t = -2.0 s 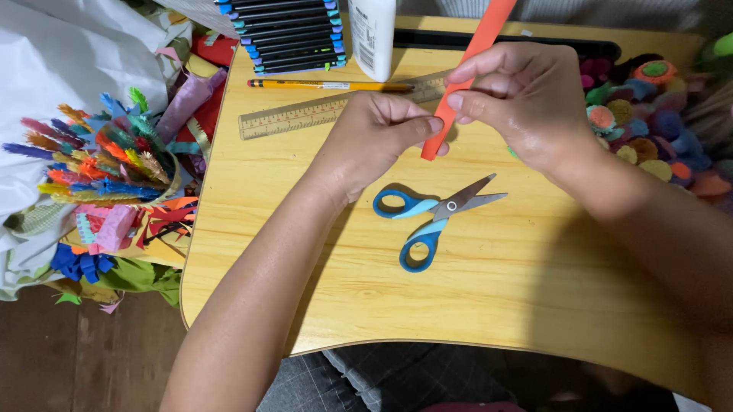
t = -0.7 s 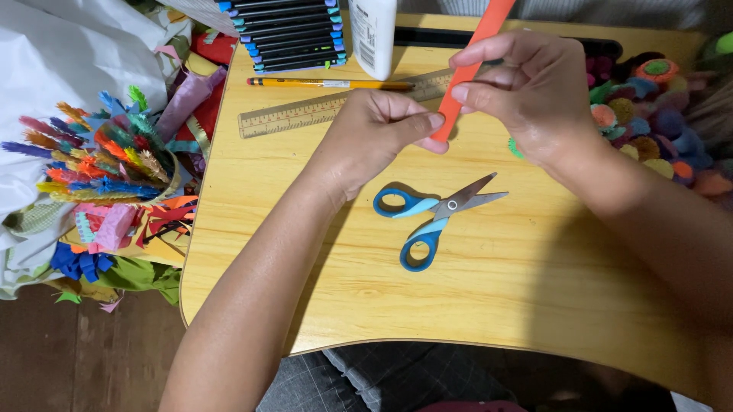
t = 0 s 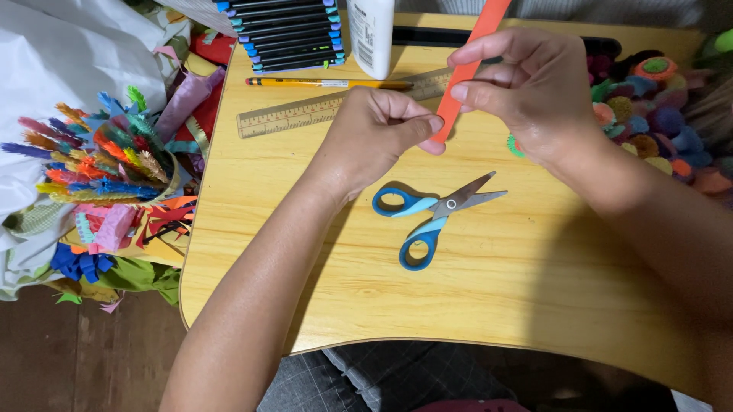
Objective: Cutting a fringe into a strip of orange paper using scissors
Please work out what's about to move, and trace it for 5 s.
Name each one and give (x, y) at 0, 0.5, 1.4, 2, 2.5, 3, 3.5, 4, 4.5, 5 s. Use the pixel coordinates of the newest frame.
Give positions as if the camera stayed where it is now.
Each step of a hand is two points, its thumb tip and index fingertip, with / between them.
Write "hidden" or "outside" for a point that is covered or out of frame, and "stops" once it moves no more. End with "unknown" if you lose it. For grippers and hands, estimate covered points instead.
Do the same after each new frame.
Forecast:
orange paper strip: (487, 26) (490, 17) (535, 83) (578, 95) (559, 90) (523, 85) (499, 91) (510, 85) (513, 94) (507, 101)
left hand: (442, 121)/(443, 132) (448, 127)/(445, 136) (388, 57)/(378, 48) (424, 85)/(417, 75) (421, 84)/(412, 89) (417, 84)/(405, 69) (443, 95)/(432, 77) (471, 146)/(501, 138) (476, 204)/(500, 200) (381, 284)/(384, 283)
right hand: (453, 92)/(458, 60) (456, 87)/(458, 60) (506, 60)/(457, 25) (464, 83)/(464, 70) (458, 92)/(452, 71) (470, 77)/(466, 88) (465, 79)/(446, 92) (456, 84)/(454, 73) (450, 94)/(447, 73) (442, 102)/(442, 80)

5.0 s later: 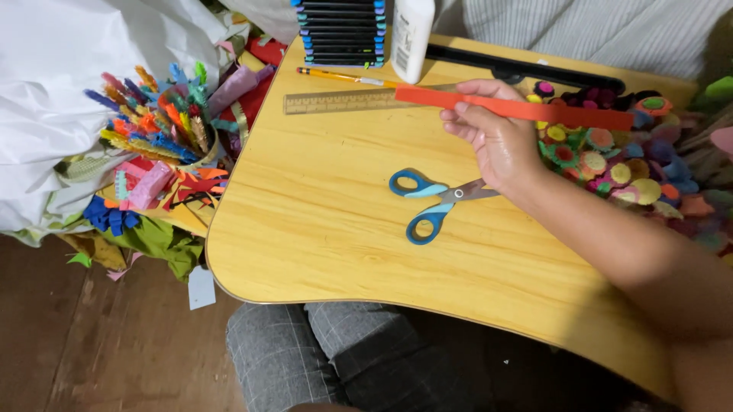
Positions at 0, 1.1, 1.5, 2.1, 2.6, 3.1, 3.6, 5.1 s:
orange paper strip: (515, 110) (518, 111) (535, 115) (544, 126) (552, 117) (569, 118) (606, 87) (624, 98)
blue-handled scissors: (448, 197) (448, 197) (448, 197) (448, 197) (448, 197) (452, 203) (427, 113) (457, 121)
left hand: (383, 257)/(386, 254) (441, 121)/(428, 104) (438, 116)/(435, 104) (437, 113)/(433, 109) (435, 225)/(439, 186) (428, 239)/(435, 192) (405, 156)/(424, 136) (450, 169)/(461, 127)
right hand: (459, 104)/(462, 87) (451, 106)/(457, 91) (448, 107)/(455, 90) (444, 112)/(453, 93) (463, 98)/(474, 84) (475, 90)/(477, 76) (509, 64)/(522, 54) (492, 83)/(509, 67)

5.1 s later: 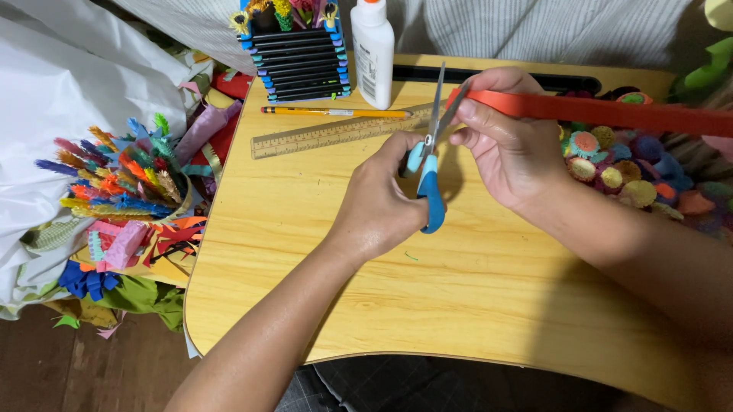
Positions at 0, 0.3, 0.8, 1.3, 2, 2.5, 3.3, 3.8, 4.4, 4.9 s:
orange paper strip: (596, 112) (591, 113) (590, 113) (587, 114) stops
left hand: (428, 202)/(434, 157) (428, 205)/(434, 166) (427, 200)/(432, 170) (428, 201)/(439, 157) (423, 199)/(442, 166) (423, 201)/(438, 177) (426, 204)/(430, 186) stops

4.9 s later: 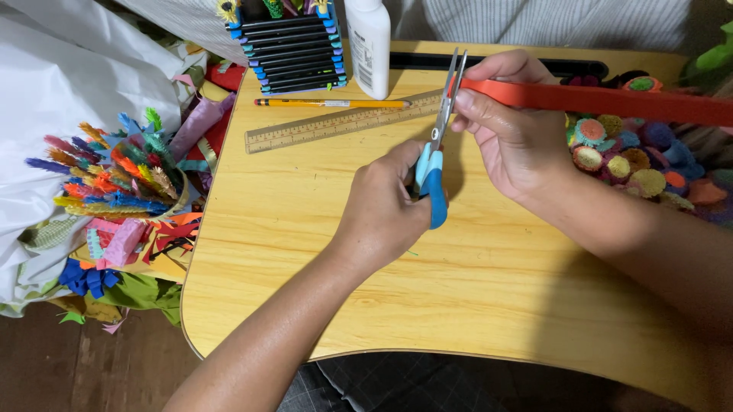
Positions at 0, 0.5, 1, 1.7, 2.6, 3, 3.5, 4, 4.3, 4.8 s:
orange paper strip: (596, 100) (596, 99) (599, 102) (610, 102) (622, 101) (622, 100) (625, 105) (628, 88) (657, 90) (686, 68)
blue-handled scissors: (434, 144) (436, 145) (433, 143) (433, 146) (434, 144) (437, 145) (437, 149) (435, 144) (451, 140) (475, 124)
left hand: (428, 198)/(434, 184) (433, 199)/(442, 176) (426, 195)/(432, 185) (434, 196)/(444, 176) (450, 186)/(441, 155) (444, 182)/(441, 151) (445, 188)/(443, 158) (456, 184)/(440, 145) (477, 180)/(457, 139) (484, 167)/(482, 123)
right hand: (455, 98)/(476, 81) (456, 100)/(472, 82) (456, 98)/(472, 80) (455, 99)/(470, 81) (459, 96)/(468, 79) (460, 97)/(471, 81) (461, 98)/(472, 82) (456, 89)/(467, 72) (475, 81)/(485, 65) (509, 65)/(527, 46)

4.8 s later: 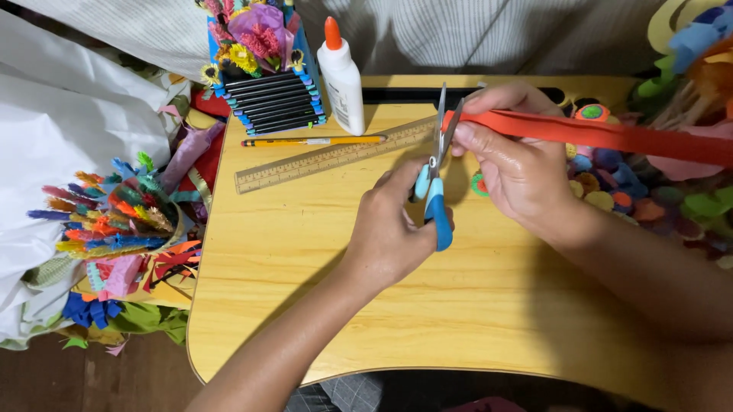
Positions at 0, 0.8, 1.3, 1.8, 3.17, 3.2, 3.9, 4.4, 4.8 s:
orange paper strip: (596, 135) (550, 137) stops
blue-handled scissors: (434, 173) (419, 182) stops
left hand: (444, 210)/(440, 171) (432, 224)/(426, 179) (432, 222)/(426, 183) (434, 223)/(427, 189) (431, 221)/(430, 190) (431, 221)/(430, 191) (431, 223)/(430, 188) (433, 226)/(431, 185) (430, 224)/(432, 191)
right hand: (457, 127)/(471, 110) (442, 142)/(451, 123) (441, 133)/(452, 117) (436, 139)/(444, 126) (438, 139)/(448, 123) stops

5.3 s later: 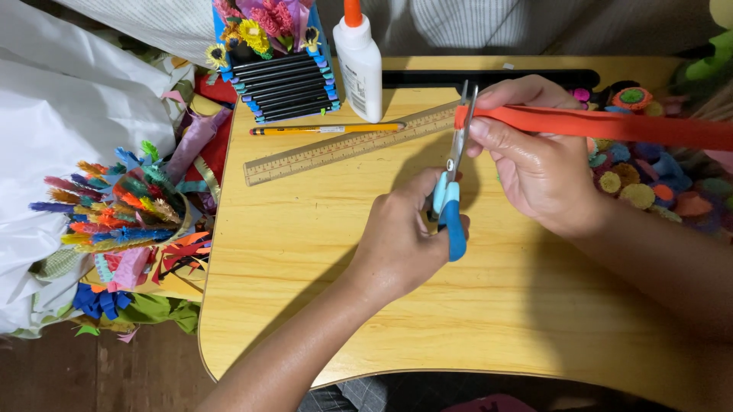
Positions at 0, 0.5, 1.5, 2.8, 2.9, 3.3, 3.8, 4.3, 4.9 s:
left hand: (463, 222)/(463, 184) (462, 222)/(454, 197) (461, 221)/(461, 190) (463, 221)/(460, 189) (458, 220)/(458, 195) (465, 223)/(458, 184) (455, 219)/(453, 201) (455, 223)/(458, 195) (459, 221)/(461, 190)

